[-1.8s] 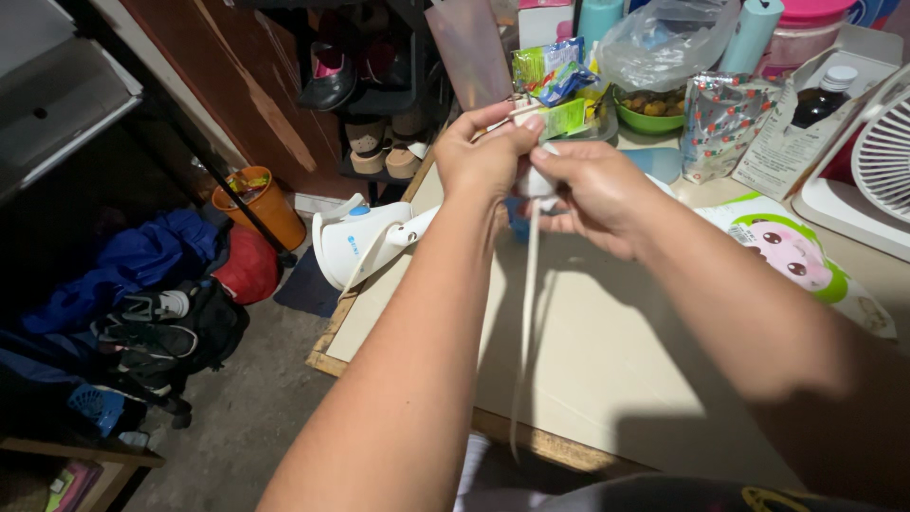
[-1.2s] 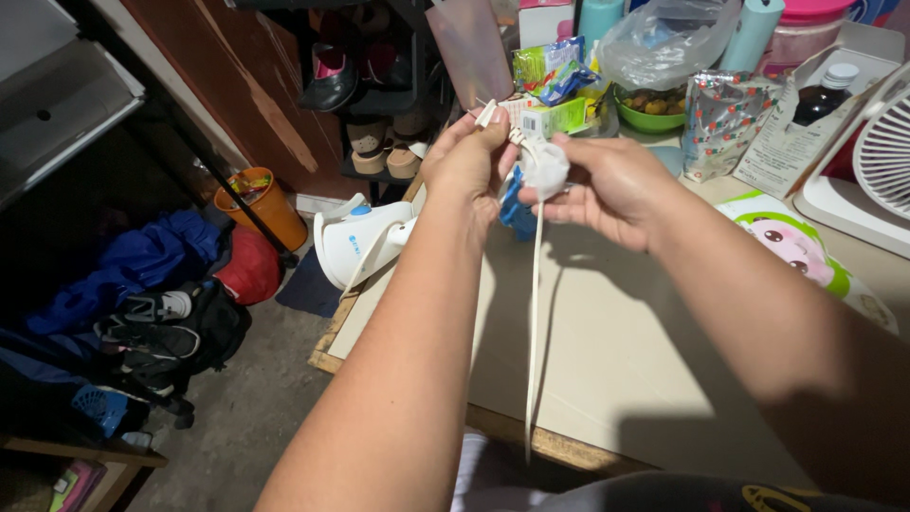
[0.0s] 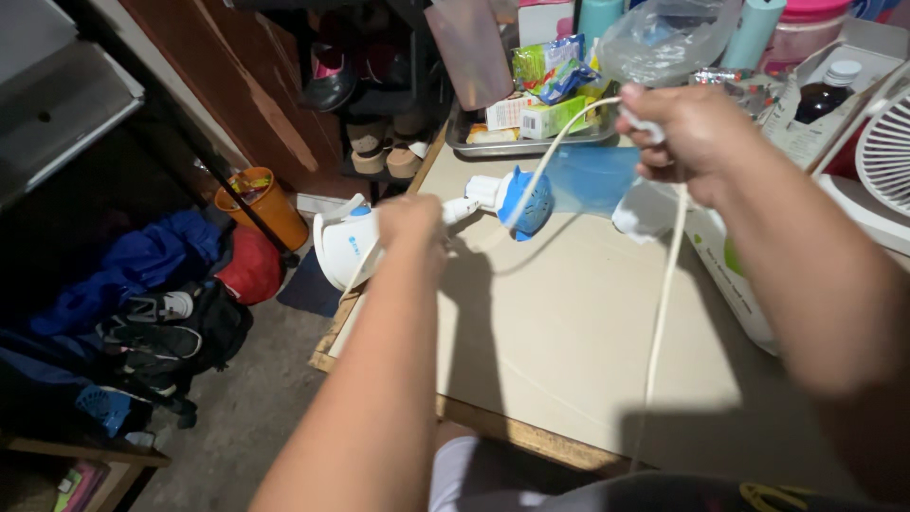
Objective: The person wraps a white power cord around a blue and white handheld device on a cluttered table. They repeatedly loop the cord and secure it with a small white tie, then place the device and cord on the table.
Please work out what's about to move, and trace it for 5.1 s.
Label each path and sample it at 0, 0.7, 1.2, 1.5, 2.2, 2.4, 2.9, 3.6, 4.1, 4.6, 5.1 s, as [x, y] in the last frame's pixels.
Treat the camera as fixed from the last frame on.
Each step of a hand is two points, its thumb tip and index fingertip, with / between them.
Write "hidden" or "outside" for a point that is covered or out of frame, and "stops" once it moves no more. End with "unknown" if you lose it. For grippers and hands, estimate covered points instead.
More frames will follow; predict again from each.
white power cord with switch and plug: [677, 235] [639, 262] [644, 243] [706, 254] [630, 195] [630, 173] [611, 167] [553, 142] [645, 95] [540, 154] [622, 120]
crumpled white wipe: [643, 125] [579, 159] [624, 128] [664, 103] [584, 157] [597, 140] [581, 129] [557, 158] [648, 133] [624, 146] [600, 160]
left hand: [438, 206]/[426, 209] [531, 139]/[534, 130] [399, 146]/[409, 153] [448, 176]/[450, 189] [430, 119]/[449, 153] [444, 118]/[466, 152] [566, 117]/[546, 154] [518, 110]/[502, 128] [470, 133]/[471, 168] [407, 57]/[420, 56] [545, 204]/[548, 212]
right hand: [624, 94]/[623, 128] [552, 130]/[560, 166] [605, 95]/[610, 130] [647, 69]/[647, 107] [574, 145]/[576, 173] [598, 116]/[587, 142] [596, 100]/[571, 127] [556, 115]/[543, 141] [674, 71]/[639, 88] [526, 172]/[520, 172] [587, 124]/[580, 133]

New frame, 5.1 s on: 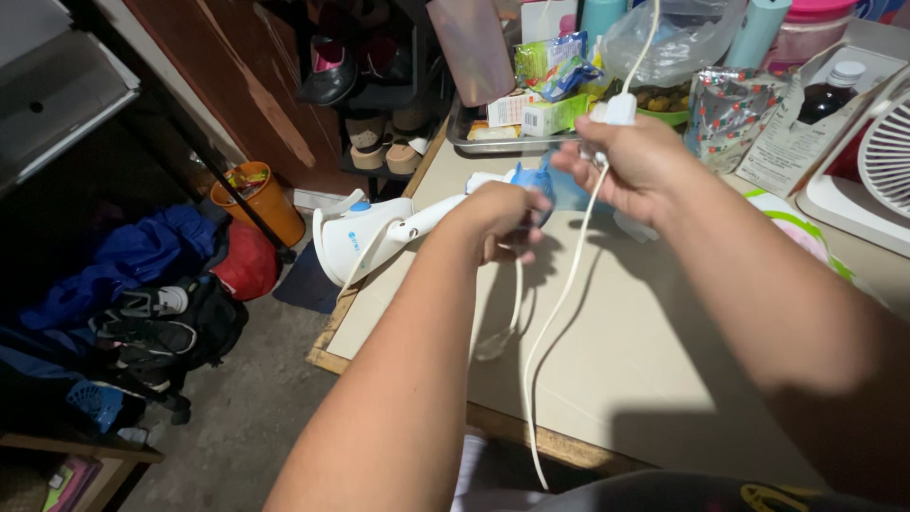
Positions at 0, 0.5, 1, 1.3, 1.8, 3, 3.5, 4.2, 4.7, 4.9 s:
white power cord with switch and plug: [619, 117] [569, 193] [548, 191] [547, 157] [594, 166] [510, 274] [581, 179] [558, 215] [547, 231] [548, 236]
crumpled white wipe: [597, 156] [572, 175] [551, 192] [565, 181] [659, 94] [540, 143] [631, 177] [619, 136] [625, 148] [578, 183]
left hand: [542, 200]/[545, 209] [556, 129]/[551, 161] [506, 113]/[521, 132] [460, 120]/[483, 131] [486, 174]/[501, 172] [526, 123]/[516, 119] [409, 96]/[399, 89] [511, 147]/[503, 160] [540, 148]/[543, 160] [569, 154]/[558, 161]
right hand: [584, 121]/[577, 129] [562, 141]/[543, 140] [543, 155]/[526, 170] [543, 149]/[542, 171] [656, 36]/[647, 72] [531, 128]/[515, 122] [630, 153]/[619, 161] [608, 122]/[601, 145] [629, 124]/[609, 150] [567, 144]/[549, 174]

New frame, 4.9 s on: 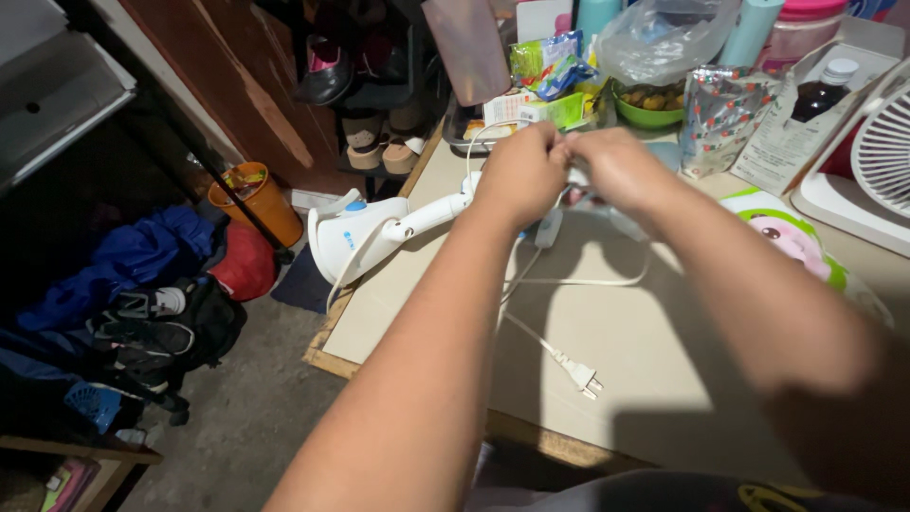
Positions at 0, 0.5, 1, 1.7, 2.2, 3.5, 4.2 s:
white power cord with switch and plug: [547, 232] [556, 229] [601, 225] [627, 243] [627, 248] [628, 256] [600, 261]
crumpled white wipe: [579, 178] [563, 156] [665, 156] [693, 125] hidden [568, 139] [498, 204]
left hand: [570, 148]/[558, 156] [548, 138]/[535, 150] [418, 99]/[413, 119] [470, 148]/[472, 168] [543, 184]/[528, 193] [534, 164]/[527, 158] [311, 242]/[295, 230]
right hand: [567, 139]/[550, 169] [551, 154]/[544, 163] [652, 139]/[638, 139] [699, 85]/[686, 85] [604, 70]/[604, 60] [574, 113]/[564, 119] [482, 210]/[487, 214]

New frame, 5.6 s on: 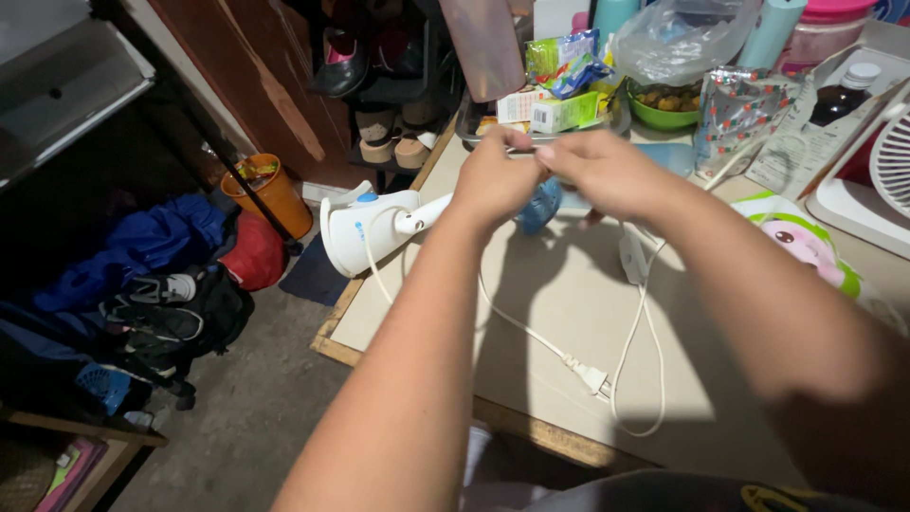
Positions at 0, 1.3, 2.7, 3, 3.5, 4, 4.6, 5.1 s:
white power cord with switch and plug: [634, 259] [635, 259] [641, 318] [639, 320] [624, 223] [629, 256] stops
blue and white clip fan body: [429, 215] [429, 215] [416, 253] [408, 258] [506, 222] stops
crumpled white wipe: hidden [549, 201] [522, 197] [503, 219] [486, 233] [651, 189] [589, 164] [658, 176]
left hand: [547, 163]/[533, 154] [523, 195]/[524, 201] [512, 217]/[514, 208] [498, 234]/[481, 238] [486, 240]/[478, 237] [459, 225]/[457, 229] [573, 171]/[542, 206] [481, 262]/[494, 261]
right hand: [547, 155]/[534, 165] [550, 203]/[554, 207] [526, 189]/[526, 179] [510, 224]/[514, 220] [487, 239]/[498, 237] [660, 171]/[654, 179] [590, 167]/[590, 171] [657, 156]/[662, 162]

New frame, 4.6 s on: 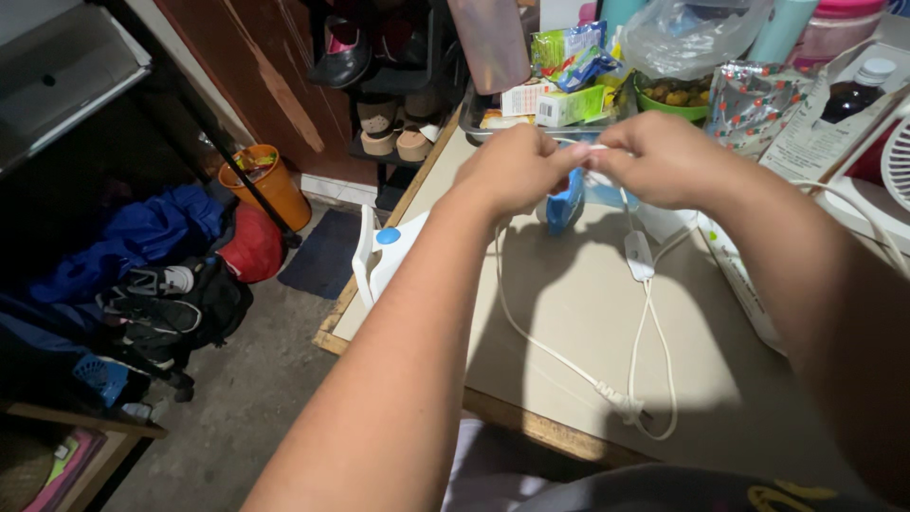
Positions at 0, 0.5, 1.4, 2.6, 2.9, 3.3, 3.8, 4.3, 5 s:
white power cord with switch and plug: [638, 256] [637, 252] [660, 236] stops
crumpled white wipe: [594, 154] [662, 166] [542, 142] [511, 137] stops
green and white carton: [572, 107] [572, 107] [572, 107] [519, 87] [512, 92] hidden hidden hidden [495, 137]
blue and green sachet: [580, 68] [580, 68] [580, 68] [552, 92] [542, 97] [553, 122] [548, 121] [559, 134] [533, 130]
yellow carton: hidden hidden [624, 73] [624, 73] [624, 73] [617, 81] [607, 99] stops
clear plastic bag: [691, 36] [691, 36] [691, 36] [691, 36] [691, 36] [691, 36] [691, 36] [719, 45] [732, 26]
small light blue cup: hidden hidden hidden hidden hidden hidden hidden [645, 85] [662, 64]
left hand: [577, 161]/[544, 196] [482, 253]/[495, 252] [524, 158]/[523, 161] [517, 128]/[492, 112] [508, 126]/[495, 106] [530, 146]/[538, 125] [537, 141]/[539, 122] [538, 141]/[540, 123] [602, 107]/[606, 80]
right hand: [594, 156]/[594, 161] [662, 147]/[667, 153] [550, 154]/[540, 152] [539, 127]/[537, 129] [532, 131]/[526, 137] [590, 116]/[613, 84] [573, 136]/[581, 111] [710, 73]/[707, 56] [683, 93]/[671, 91]

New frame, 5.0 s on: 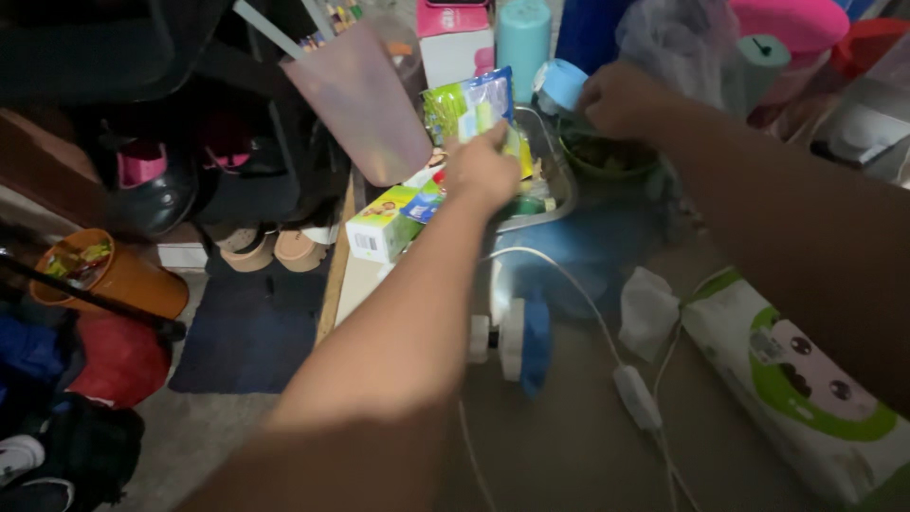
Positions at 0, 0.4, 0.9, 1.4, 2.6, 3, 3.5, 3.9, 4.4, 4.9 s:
green and white carton: [387, 223] [387, 223] [387, 223] [447, 190] [529, 252] stops
blue and green sachet: [427, 202] [427, 202] [474, 225] [498, 204] hidden hidden hidden hidden hidden hidden
yellow carton: [520, 154] [511, 154] [496, 155] [535, 127] hidden [520, 132] stops
translucent pink holder: [361, 107] [361, 107] [361, 107] [361, 107] [341, 99] [351, 103] [351, 111] [355, 113] [338, 125] [349, 134]
small light blue cup: [563, 85] [553, 68] [541, 83] [527, 100] stops
small white and orange box: [431, 168] [431, 168] [431, 168] [431, 168] [445, 176] [452, 226] stops
left hand: [506, 160]/[503, 119] [523, 149]/[504, 128] [443, 162]/[443, 147] [475, 199]/[434, 203] [338, 68]/[287, 32] [355, 71]/[300, 38] [346, 78]/[293, 56] [351, 79]/[300, 56] [359, 110]/[308, 63] [368, 107]/[316, 68]
right hand: [593, 112]/[578, 109] [572, 102]/[567, 99] [496, 114]/[484, 110] [506, 150]/[505, 117] [503, 179]/[461, 149] [453, 199]/[444, 188] [447, 201]/[421, 195] [463, 248]/[446, 221] [419, 203]/[411, 202] [449, 156]/[454, 152]

